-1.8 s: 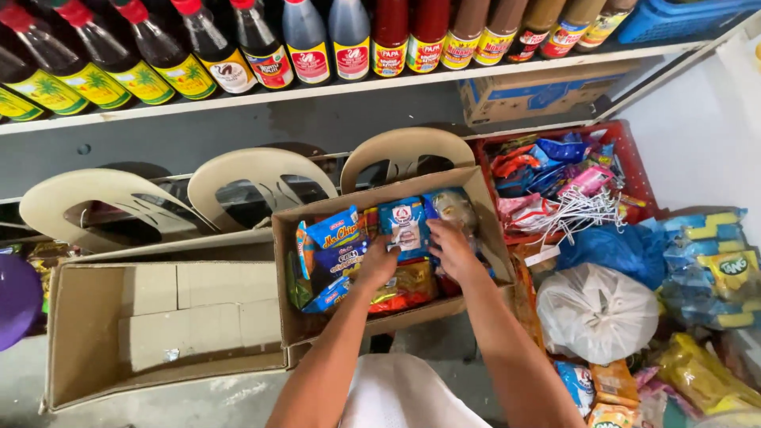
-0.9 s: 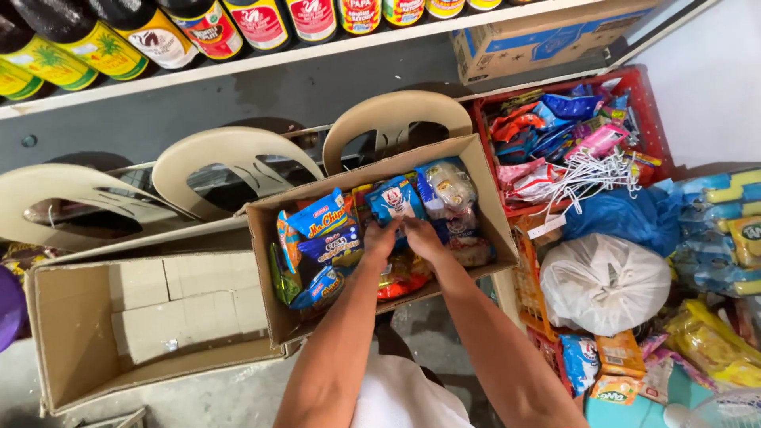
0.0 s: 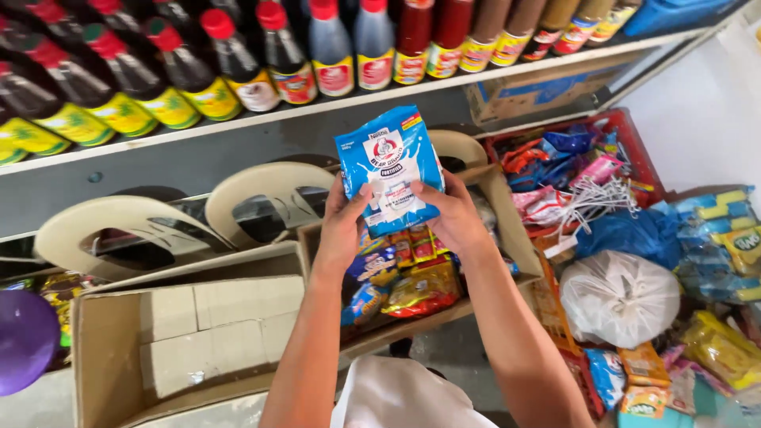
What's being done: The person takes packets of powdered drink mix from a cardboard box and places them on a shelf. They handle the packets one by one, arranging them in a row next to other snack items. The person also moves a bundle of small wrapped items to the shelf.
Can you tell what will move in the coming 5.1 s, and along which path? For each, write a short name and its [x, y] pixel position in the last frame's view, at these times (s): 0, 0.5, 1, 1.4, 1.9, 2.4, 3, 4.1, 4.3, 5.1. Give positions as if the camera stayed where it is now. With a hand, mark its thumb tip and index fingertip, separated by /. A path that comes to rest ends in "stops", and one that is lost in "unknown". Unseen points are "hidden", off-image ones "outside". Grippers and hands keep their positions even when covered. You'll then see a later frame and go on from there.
light blue Bear Brand milk packet: [390, 170] [214, 191] [54, 195] outside outside outside outside outside outside hidden
left hand: [364, 186]/[368, 167] [31, 224]/[89, 180] outside outside outside outside outside outside outside [136, 347]/[130, 295]
right hand: [417, 187]/[409, 166] [192, 206]/[208, 189] outside outside outside outside outside outside outside [198, 295]/[182, 294]

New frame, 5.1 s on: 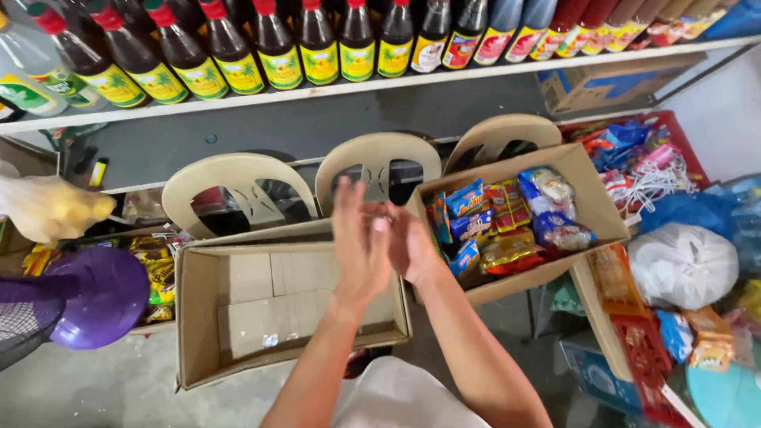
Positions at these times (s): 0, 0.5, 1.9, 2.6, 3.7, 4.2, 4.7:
dark blue and white Adult Plus packet: [539, 199] [539, 199] [539, 190] [543, 191] [552, 189] [531, 188] [431, 209]
left hand: [380, 221]/[361, 185] [434, 214]/[432, 186] [553, 194]/[537, 186] [540, 208]/[540, 209] [563, 183]/[559, 176] [547, 176]/[541, 172] [452, 202]/[420, 186]
right hand: [390, 201]/[362, 208] [466, 187]/[410, 196] [571, 203]/[570, 177] [586, 185]/[587, 165] [582, 176]/[567, 178] [559, 186]/[551, 172] [440, 215]/[443, 193]

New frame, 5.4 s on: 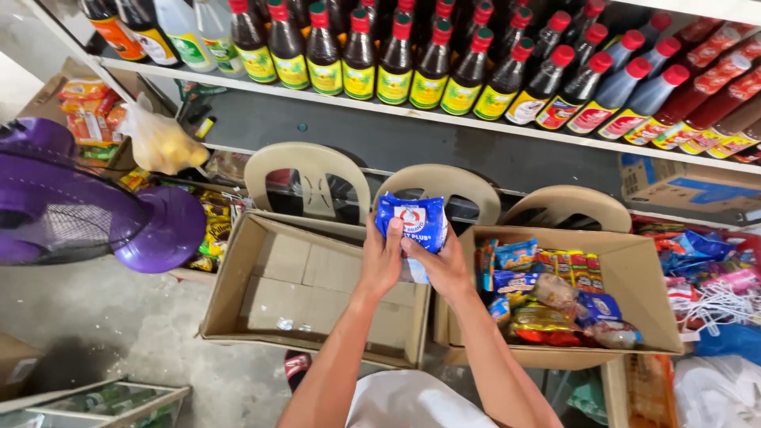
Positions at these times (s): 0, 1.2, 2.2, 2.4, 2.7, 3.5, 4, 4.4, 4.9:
dark blue and white Adult Plus packet: [411, 234] [269, 201] outside outside outside outside outside outside outside
left hand: [395, 221]/[392, 214] [237, 180]/[251, 185] outside outside outside outside outside outside [215, 260]/[245, 205]
right hand: [405, 241]/[416, 217] [247, 206]/[272, 189] outside outside outside outside outside outside [306, 172]/[283, 146]

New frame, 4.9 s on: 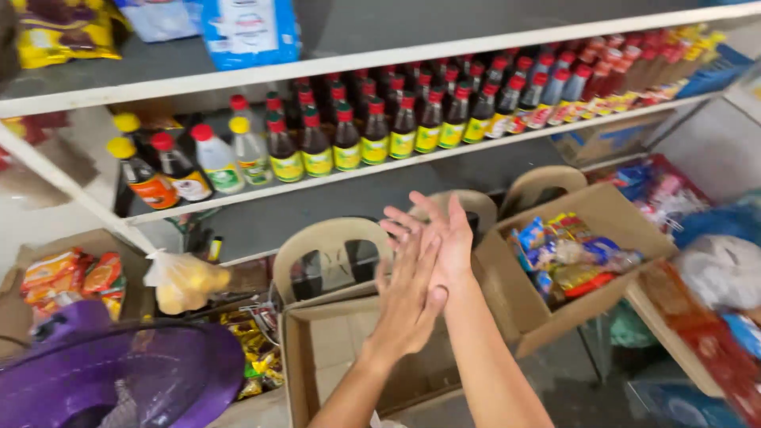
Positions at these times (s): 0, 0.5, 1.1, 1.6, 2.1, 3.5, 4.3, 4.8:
dark blue Adult Plus packet with yellow SAVE label: [601, 247] [601, 247] [601, 247] [601, 247] [583, 231] [571, 196] [624, 144] [606, 169]
left hand: [446, 282]/[438, 232] [682, 356]/[680, 309] [698, 253]/[682, 231] [661, 215]/[651, 202] [589, 228]/[583, 232] [604, 166]/[600, 175] [678, 130]/[651, 123] [663, 155]/[650, 148]
right hand: [454, 194]/[406, 191] [649, 298]/[588, 278] [651, 251]/[626, 248] [676, 200]/[645, 200] [610, 202]/[601, 204] [601, 207]/[594, 200] [671, 140]/[649, 135] [651, 171]/[635, 161]

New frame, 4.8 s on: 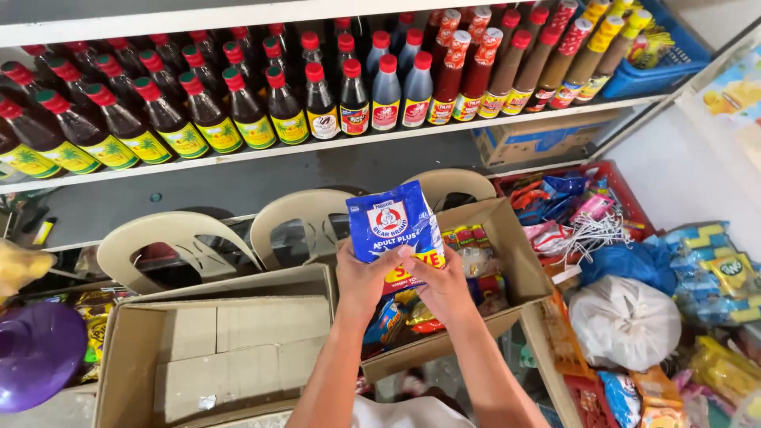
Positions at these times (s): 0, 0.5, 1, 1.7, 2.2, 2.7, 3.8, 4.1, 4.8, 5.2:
dark blue Adult Plus packet with yellow SAVE label: [396, 235] [382, 274] [255, 291] [40, 313] outside outside outside outside outside hidden
left hand: [408, 248]/[401, 234] [351, 267]/[366, 256] [162, 288]/[212, 284] outside outside outside outside outside outside [94, 304]/[100, 282]
right hand: [410, 261]/[407, 239] [416, 268]/[400, 252] [297, 282]/[287, 275] [99, 297]/[97, 289] outside/[16, 270] outside outside outside outside [49, 341]/[34, 315]

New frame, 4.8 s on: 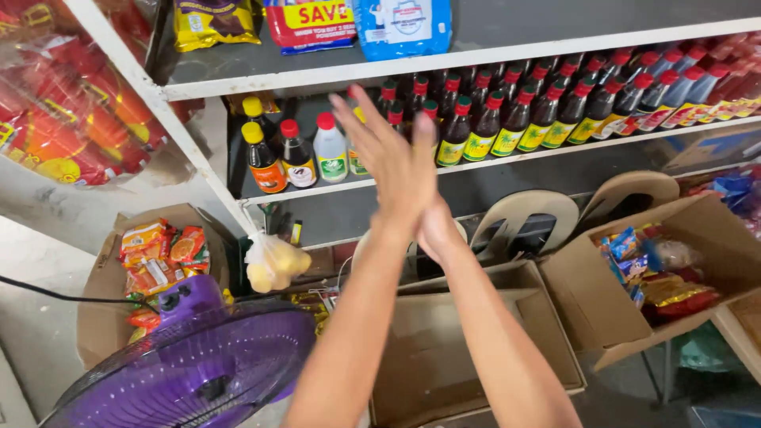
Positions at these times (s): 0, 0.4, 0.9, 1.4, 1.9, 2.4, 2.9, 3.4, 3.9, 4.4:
clear plastic bundle of small wrapped items: [672, 254] [672, 254] [672, 254] [672, 254] [672, 254] [672, 254] [660, 245] [704, 213] outside outside
left hand: [424, 117]/[353, 90] [513, 274]/[490, 259] outside outside/[752, 297] outside/[757, 251] [694, 242]/[684, 243] [660, 247]/[634, 246] [711, 213]/[669, 218] outside outside
right hand: [413, 176]/[391, 175] [624, 281]/[558, 269] outside/[746, 330] outside outside [736, 227]/[731, 229] [709, 239]/[706, 235] [755, 212]/[742, 201] outside outside

